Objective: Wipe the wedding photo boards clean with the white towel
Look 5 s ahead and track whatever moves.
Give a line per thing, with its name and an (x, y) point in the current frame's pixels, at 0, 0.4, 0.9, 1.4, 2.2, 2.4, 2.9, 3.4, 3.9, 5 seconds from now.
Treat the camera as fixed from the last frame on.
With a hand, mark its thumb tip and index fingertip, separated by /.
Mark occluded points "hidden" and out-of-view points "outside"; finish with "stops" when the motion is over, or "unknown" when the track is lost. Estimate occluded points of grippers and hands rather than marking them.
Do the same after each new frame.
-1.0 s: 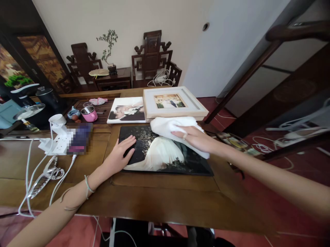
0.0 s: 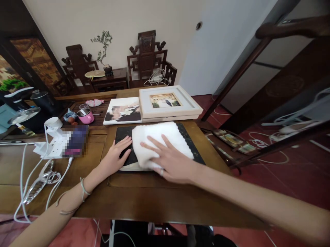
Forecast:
white towel: (160, 144) (169, 142) (174, 150) (179, 133) (183, 151) (174, 130) (164, 151) (160, 144) (155, 138) (144, 149)
left hand: (131, 150)/(136, 141) (131, 150)/(135, 142) (131, 150)/(135, 141) (131, 150)/(135, 141) (131, 150)/(135, 141) (131, 151)/(135, 142) (131, 151)/(135, 142) (131, 150)/(135, 140) (131, 150)/(136, 140) (121, 140)/(124, 129)
right hand: (154, 169)/(146, 164) (167, 164)/(159, 161) (172, 176)/(166, 174) (178, 152)/(172, 152) (183, 176)/(179, 175) (168, 147)/(162, 146) (160, 175)/(152, 172) (152, 168)/(143, 163) (146, 154)/(138, 150) (136, 175)/(128, 169)

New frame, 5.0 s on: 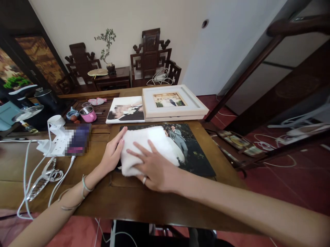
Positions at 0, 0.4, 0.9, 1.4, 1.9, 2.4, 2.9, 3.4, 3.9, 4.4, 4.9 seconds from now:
white towel: (148, 149) (170, 150) (137, 131) (189, 132) (195, 155) (186, 131) (187, 160) (172, 138) (167, 137) (169, 165) (157, 132)
left hand: (124, 140)/(128, 128) (133, 149)/(138, 139) (133, 150)/(139, 143) stops
right hand: (139, 175)/(131, 169) (166, 174)/(159, 172) (125, 131)/(125, 137) (180, 140)/(174, 138) (194, 179)/(191, 180) (183, 146)/(182, 147) (187, 188)/(184, 189) (167, 161)/(161, 158) (159, 155)/(153, 152) (157, 194)/(150, 188) (146, 146)/(140, 141)

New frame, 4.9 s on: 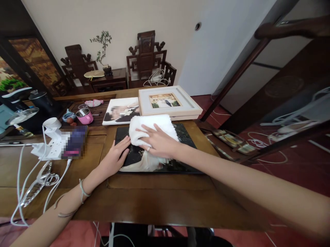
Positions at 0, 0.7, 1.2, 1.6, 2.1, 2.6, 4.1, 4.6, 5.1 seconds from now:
white towel: (153, 133) (166, 143) (154, 171) (154, 138) (163, 133) (185, 170) (178, 130) (182, 171) (163, 133)
left hand: (128, 150)/(134, 140) (129, 148)/(134, 140) (124, 145)/(128, 132) (130, 152)/(135, 141) (129, 152)/(135, 142) (128, 150)/(133, 139) stops
right hand: (142, 147)/(137, 142) (154, 160)/(148, 157) (154, 202)/(141, 197) (139, 137)/(137, 135) (147, 129)/(144, 132) (182, 200)/(178, 202) (171, 144)/(169, 145) (178, 201)/(174, 198) (152, 151)/(148, 146)

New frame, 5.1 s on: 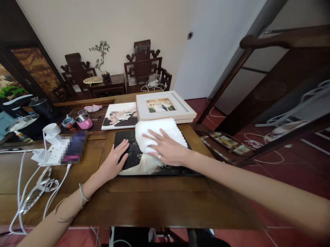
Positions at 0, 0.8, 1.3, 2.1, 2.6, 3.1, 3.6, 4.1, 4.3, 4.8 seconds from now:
white towel: (160, 137) (151, 135) (164, 175) (152, 175) (142, 136) (169, 134) (189, 159) (176, 133) (186, 154) (176, 142)
right hand: (150, 155)/(146, 150) (148, 151)/(137, 144) (169, 208)/(151, 202) (167, 200)/(142, 200) (132, 141)/(121, 140) (167, 140)/(156, 137) (206, 187)/(188, 188) (185, 152)/(169, 151) (198, 180)/(179, 180) (188, 162)/(170, 162)

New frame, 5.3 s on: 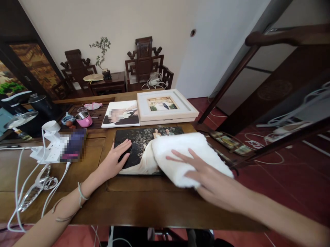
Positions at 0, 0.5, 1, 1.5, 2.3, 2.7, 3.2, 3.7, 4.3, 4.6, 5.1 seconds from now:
white towel: (188, 158) (169, 136) (172, 175) (156, 134) (153, 136) (162, 155) (164, 144) (155, 175) (143, 138) (144, 136) (189, 151)
right hand: (202, 186)/(184, 187) (177, 156)/(160, 155) (184, 208)/(163, 205) (156, 151)/(142, 146) (150, 153)/(136, 145) (160, 181)/(144, 173) (160, 164)/(146, 156) (166, 202)/(142, 202) (136, 137)/(127, 134) (141, 138)/(132, 139) (195, 177)/(187, 180)

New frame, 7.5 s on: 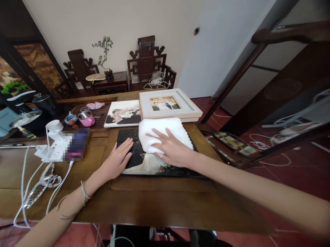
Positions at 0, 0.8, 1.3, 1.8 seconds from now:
white towel: (163, 136) (156, 134) (169, 165) (149, 163)
left hand: (131, 153)/(136, 142) (130, 153)/(136, 142) (130, 153)/(136, 143) (125, 145)/(127, 131)
right hand: (158, 153)/(150, 150) (148, 150)/(140, 145) (164, 194)/(154, 188) (152, 191)/(136, 186)

